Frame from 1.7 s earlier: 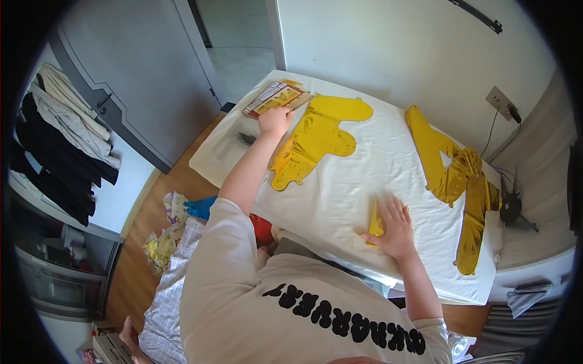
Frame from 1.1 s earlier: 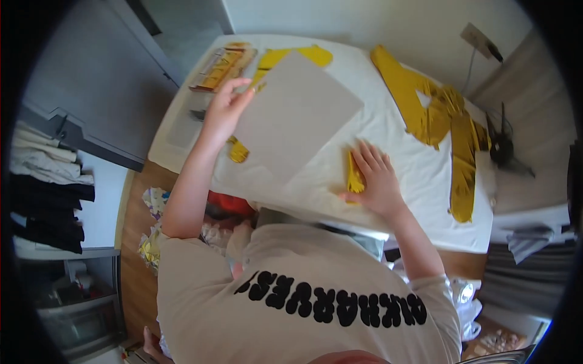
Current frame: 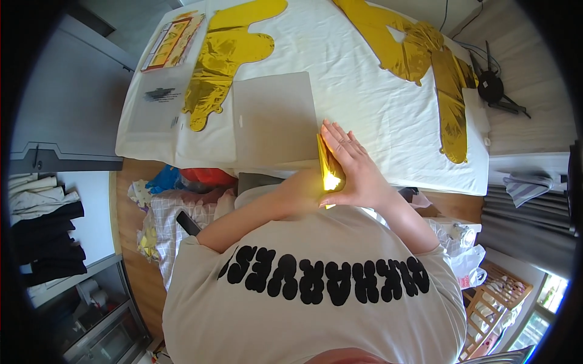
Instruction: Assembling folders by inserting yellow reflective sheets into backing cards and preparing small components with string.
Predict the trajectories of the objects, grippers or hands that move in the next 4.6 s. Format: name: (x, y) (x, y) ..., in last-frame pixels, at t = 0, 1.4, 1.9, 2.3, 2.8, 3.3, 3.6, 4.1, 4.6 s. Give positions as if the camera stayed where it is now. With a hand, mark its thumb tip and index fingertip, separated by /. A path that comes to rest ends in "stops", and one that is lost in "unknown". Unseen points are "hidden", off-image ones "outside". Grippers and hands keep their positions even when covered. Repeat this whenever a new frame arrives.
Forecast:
folded gold foil sheet: (332, 167) (334, 138) (332, 135) (333, 135) (338, 139) (337, 136) (339, 138) (339, 135) (339, 132)
grey backing card: (275, 118) (328, 134) (328, 134) (328, 135) (328, 135) (329, 133) (337, 131) stops
left hand: (340, 196)/(346, 173) (313, 141)/(315, 109) (315, 156)/(314, 106) (325, 147)/(322, 96) (344, 163)/(352, 113) (343, 166)/(353, 116) (337, 170)/(355, 120) unknown
right hand: (317, 205)/(323, 129) (310, 148)/(333, 99) (336, 172)/(344, 116) unknown

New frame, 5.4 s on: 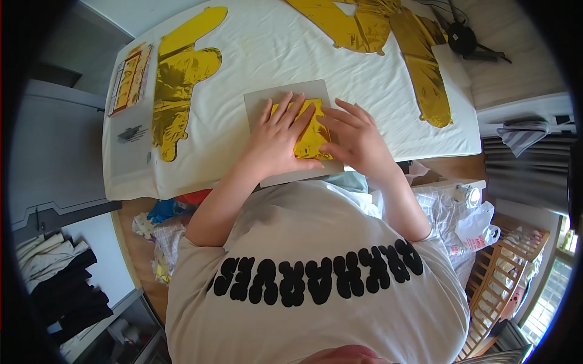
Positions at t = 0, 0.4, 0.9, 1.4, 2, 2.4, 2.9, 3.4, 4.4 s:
folded gold foil sheet: (304, 131) (302, 132) (291, 139) (293, 133) (293, 133) (295, 135) (295, 134) (294, 134) (295, 129)
left hand: (318, 164)/(311, 105) (303, 155)/(298, 101) (298, 160)/(298, 108) (286, 163)/(268, 105) (280, 171)/(281, 136) (294, 140)/(291, 114) (297, 154)/(286, 111) (288, 168)/(279, 101) (129, 160)/(124, 145)
right hand: (329, 145)/(325, 117) (322, 160)/(320, 113) (277, 141)/(283, 95) (277, 150)/(286, 98) (279, 158)/(287, 100) (281, 161)/(288, 95) (286, 167)/(292, 100) unknown

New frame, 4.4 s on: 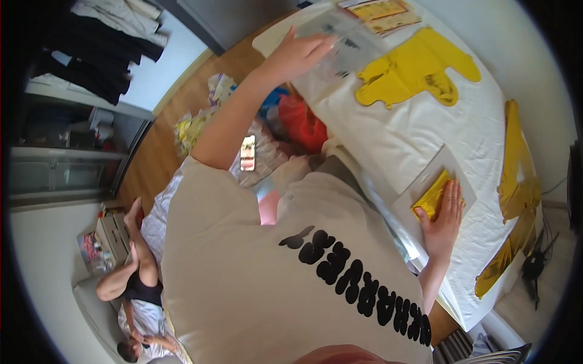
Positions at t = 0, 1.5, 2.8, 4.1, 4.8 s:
folded gold foil sheet: (436, 198) (439, 198) (450, 194) hidden (457, 206)
grey backing card: (435, 198) (436, 201) (445, 201) hidden (454, 204)
clear plastic bag with warning text: (335, 53) (391, 150) (424, 158) (415, 152) (404, 144)
left hand: (330, 54)/(336, 40) (412, 205)/(430, 183) (433, 215)/(450, 176) (410, 181)/(426, 164) (406, 190)/(425, 177)
right hand: (417, 206)/(452, 180) (426, 205)/(454, 180) (438, 198)/(463, 181) unknown

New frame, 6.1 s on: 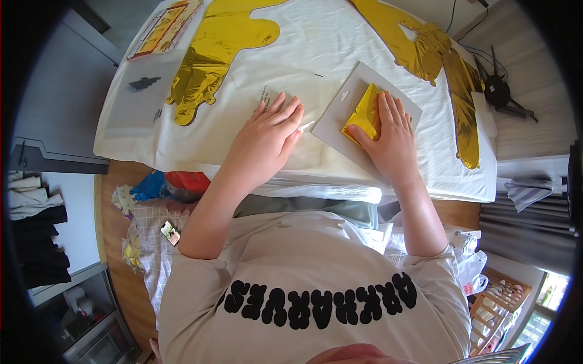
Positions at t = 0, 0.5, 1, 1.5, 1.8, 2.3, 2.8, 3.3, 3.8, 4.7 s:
folded gold foil sheet: hidden (370, 120) (368, 132) (366, 145) (367, 143) (367, 147) (367, 146) (339, 139) stops
grey backing card: hidden (367, 120) (367, 131) (368, 142) (369, 150) (368, 146) (367, 143) (342, 137) (337, 139) (333, 140)
clear plastic bag with warning text: (284, 111) (291, 109) (308, 123) (307, 129) (318, 141) (313, 132) (312, 127) (317, 132) (322, 136) (326, 138)
left hand: (299, 133)/(301, 107) (314, 126)/(310, 104) (330, 138)/(331, 111) (339, 149)/(334, 118) (350, 145)/(346, 121) (344, 144)/(339, 119) (337, 141)/(335, 124) (333, 145)/(329, 115) (336, 157)/(326, 112) (322, 168)/(325, 108)

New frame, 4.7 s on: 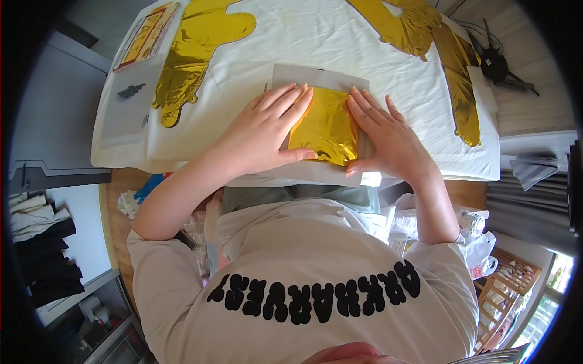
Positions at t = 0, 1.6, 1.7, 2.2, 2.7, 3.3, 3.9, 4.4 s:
folded gold foil sheet: (324, 126) (285, 115) (293, 119) (318, 140) (320, 133) (373, 128) (356, 123) (339, 113)
grey backing card: (319, 124) (279, 118) (289, 122) (316, 137) (321, 131) (375, 127) (357, 120) (337, 112)
clear plastic bag with warning text: (312, 123) (279, 118) (289, 122) (316, 137) (320, 133) (375, 127) (357, 120) (337, 112)
left hand: (311, 154)/(307, 92) (308, 156)/(314, 97) (305, 166)/(327, 110) (280, 220)/(250, 211) (275, 169)/(283, 175) (356, 134)/(375, 101) (360, 163)/(372, 109) (367, 145)/(366, 97)
right hand: (350, 176)/(352, 96) (328, 155)/(320, 134) (337, 158)/(330, 137) (347, 185)/(349, 157) (344, 181)/(349, 165) (372, 175)/(374, 168) (477, 173)/(481, 170) (481, 95)/(481, 88)

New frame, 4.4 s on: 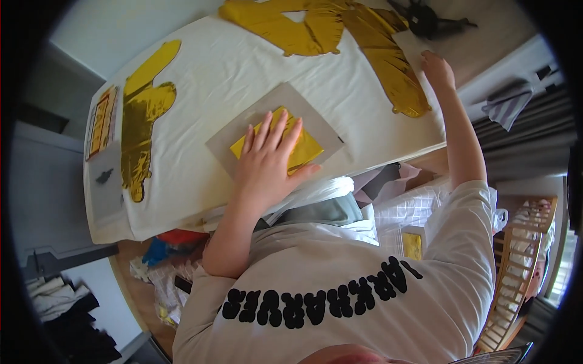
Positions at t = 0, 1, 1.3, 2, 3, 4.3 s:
folded gold foil sheet: (278, 146) (280, 146) (281, 146) (280, 147) (283, 147) (276, 170)
grey backing card: (275, 146) (277, 147) (278, 147) (275, 148) (280, 146) (274, 165)
clear plastic bag with warning text: (275, 146) (278, 147) (279, 147) (276, 148) (280, 146) (274, 165)
right hand: (425, 61)/(423, 54) (348, 161)/(344, 154) (337, 162)/(343, 156) (342, 167)/(339, 154) (287, 222)/(276, 219) (335, 196)/(333, 189)

